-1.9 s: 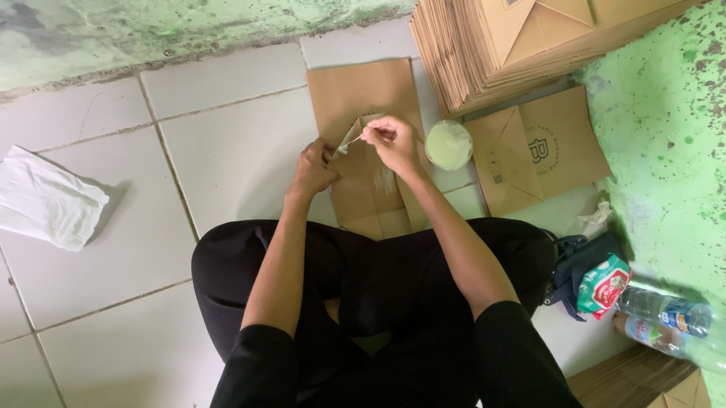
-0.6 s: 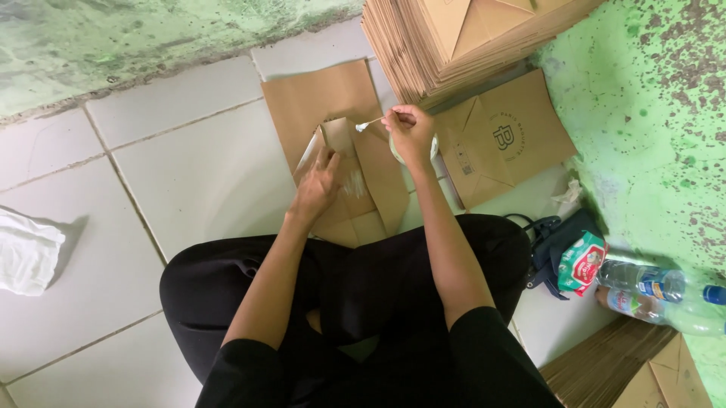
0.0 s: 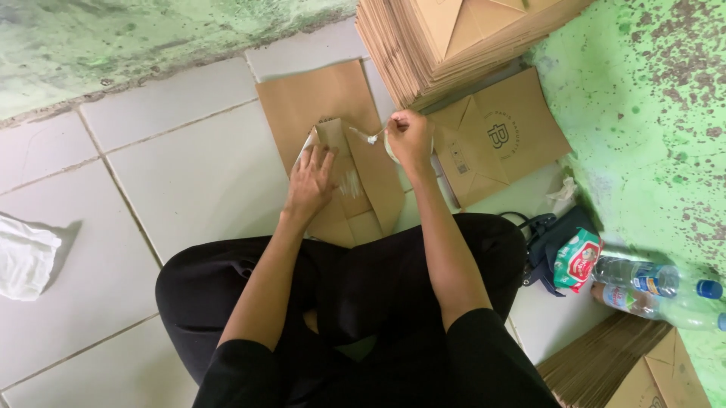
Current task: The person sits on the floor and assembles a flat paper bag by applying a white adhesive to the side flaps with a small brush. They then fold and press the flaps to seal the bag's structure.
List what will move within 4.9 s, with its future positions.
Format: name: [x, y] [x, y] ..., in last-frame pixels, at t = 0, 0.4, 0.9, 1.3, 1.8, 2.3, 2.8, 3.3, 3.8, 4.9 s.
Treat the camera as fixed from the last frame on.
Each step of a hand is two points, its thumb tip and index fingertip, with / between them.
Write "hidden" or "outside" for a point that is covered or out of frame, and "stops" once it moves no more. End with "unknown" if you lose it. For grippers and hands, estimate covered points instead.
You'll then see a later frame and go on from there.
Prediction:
small glue brush: [383, 130] [386, 117] [387, 117] [389, 120] [373, 117] [364, 117] [381, 122] [359, 114] [383, 127] [349, 111]
left hand: [335, 186]/[336, 153] [350, 180]/[339, 129] [360, 176]/[349, 138] [353, 170]/[347, 135] [319, 203]/[310, 189] [328, 209]/[313, 184] [330, 212]/[312, 182] stops
right hand: [389, 122]/[390, 120] [398, 111]/[399, 106] [395, 111]/[397, 104] [397, 107]/[400, 104] [378, 105]/[383, 104] [367, 105]/[371, 103] [386, 108]/[388, 109] [362, 103]/[368, 104] [382, 114]/[385, 115] [355, 97]/[362, 103]

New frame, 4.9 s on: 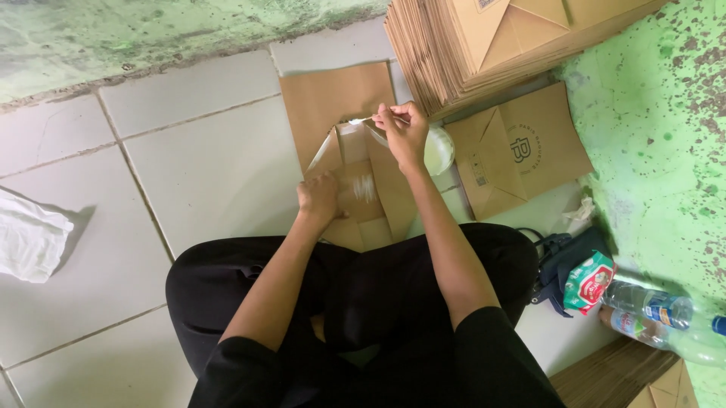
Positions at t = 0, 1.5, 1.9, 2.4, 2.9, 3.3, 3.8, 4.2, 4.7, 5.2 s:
brown paper bag with folded flaps: [349, 152] [334, 133] [331, 133] [330, 133] [330, 133] [330, 131] [330, 132] [332, 132] stops
small glue brush: [373, 118] [410, 190] [392, 209] [409, 185] [395, 201] [388, 202] [390, 201] [409, 181] [375, 203] [359, 219]
left hand: [346, 221]/[327, 188] [372, 218]/[373, 195] [370, 230]/[373, 196] [369, 232]/[371, 198] [369, 234]/[371, 198] [368, 233]/[372, 194] [370, 233]/[373, 194] [369, 235]/[372, 197] [328, 225]/[329, 195] [328, 228]/[324, 198]
right hand: [382, 105]/[388, 111] [410, 177]/[422, 176] [391, 195]/[399, 194] [405, 174]/[415, 177] [396, 185]/[400, 183] [389, 187]/[392, 181] [391, 186]/[392, 182] [410, 168]/[413, 168] [378, 191]/[380, 185] [364, 205]/[364, 200]

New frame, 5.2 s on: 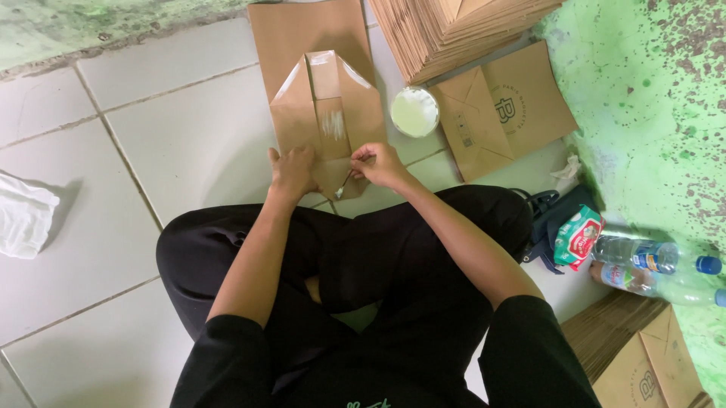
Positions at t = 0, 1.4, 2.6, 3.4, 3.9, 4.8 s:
small glue brush: [347, 178] [426, 101] [428, 103] [436, 100] [349, 139] [326, 169]
left hand: [317, 192]/[311, 163] [284, 166]/[287, 143] [303, 167]/[299, 141] [302, 167]/[300, 142] [305, 170]/[302, 141] [302, 174]/[302, 145]
right hand: [350, 163]/[351, 160] [432, 94]/[435, 91] [441, 89]/[444, 87] [449, 88]/[448, 84] [362, 117]/[362, 110] [324, 160]/[320, 158]

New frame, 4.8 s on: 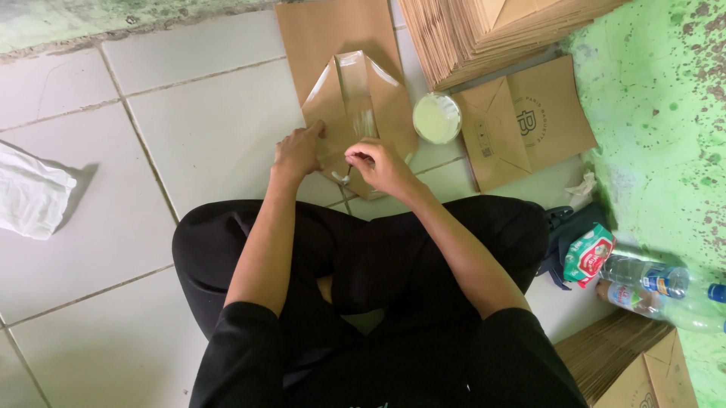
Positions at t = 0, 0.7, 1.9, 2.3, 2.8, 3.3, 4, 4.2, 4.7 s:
brown paper bag with folded flaps: [348, 95] [349, 96] [355, 108] stops
small glue brush: [349, 168] [357, 171] [420, 97] [375, 107] [350, 117] [363, 104] [361, 104] [393, 77] [452, 118]
left hand: [320, 170]/[322, 141] [317, 169]/[322, 140] [318, 164]/[316, 150] [322, 141]/[315, 124] [320, 138]/[321, 124] [318, 141]/[320, 127] [323, 143]/[320, 126] [322, 143]/[320, 125] [311, 130]/[307, 105]
right hand: [348, 159]/[344, 157] [351, 162]/[350, 164] [434, 92]/[434, 84] [389, 104]/[390, 96] [359, 115]/[355, 109] [374, 103]/[373, 100] [369, 103]/[363, 99] [405, 78]/[402, 76] [463, 113]/[462, 107]

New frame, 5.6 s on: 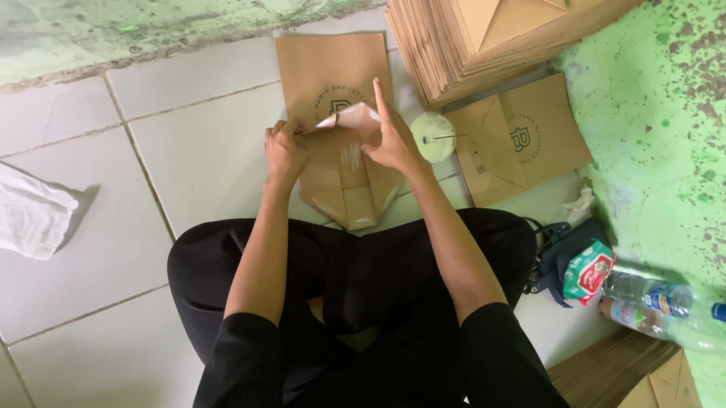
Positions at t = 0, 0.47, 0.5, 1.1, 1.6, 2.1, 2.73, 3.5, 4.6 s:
left hand: [296, 152]/[305, 134] [292, 158]/[305, 146] [292, 158]/[305, 146] [292, 151]/[299, 144] [293, 150]/[298, 144] [294, 148]/[299, 141] [295, 147]/[299, 140] [303, 147]/[300, 146] [299, 137]/[296, 141]
right hand: [362, 150]/[374, 74] [351, 156]/[348, 152] [351, 158]/[345, 153] [322, 148]/[318, 150] [327, 154]/[323, 154] [337, 164]/[333, 161] [355, 177]/[353, 176] [363, 184]/[366, 191] [332, 146]/[334, 146]

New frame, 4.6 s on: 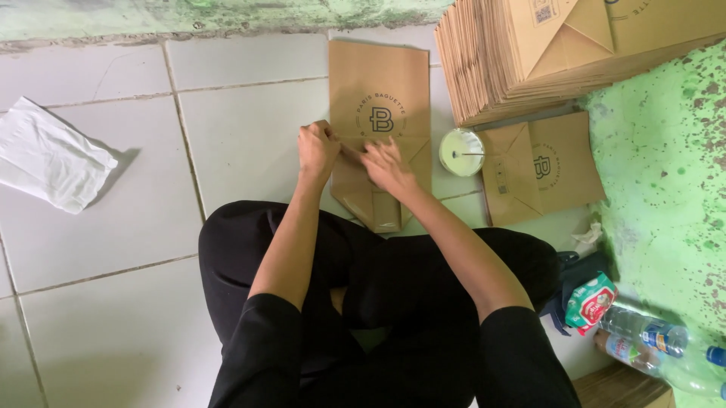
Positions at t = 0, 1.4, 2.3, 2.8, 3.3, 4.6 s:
left hand: [333, 140]/[330, 143] [363, 164]/[353, 158] [354, 162]/[350, 154] [357, 162]/[348, 158] [355, 209]/[356, 165] [357, 214]/[365, 157]
right hand: [363, 154]/[364, 155] [405, 178]/[380, 167] [417, 175]/[408, 149] [404, 192]/[393, 173] [412, 188]/[391, 171] [476, 150]/[499, 150]

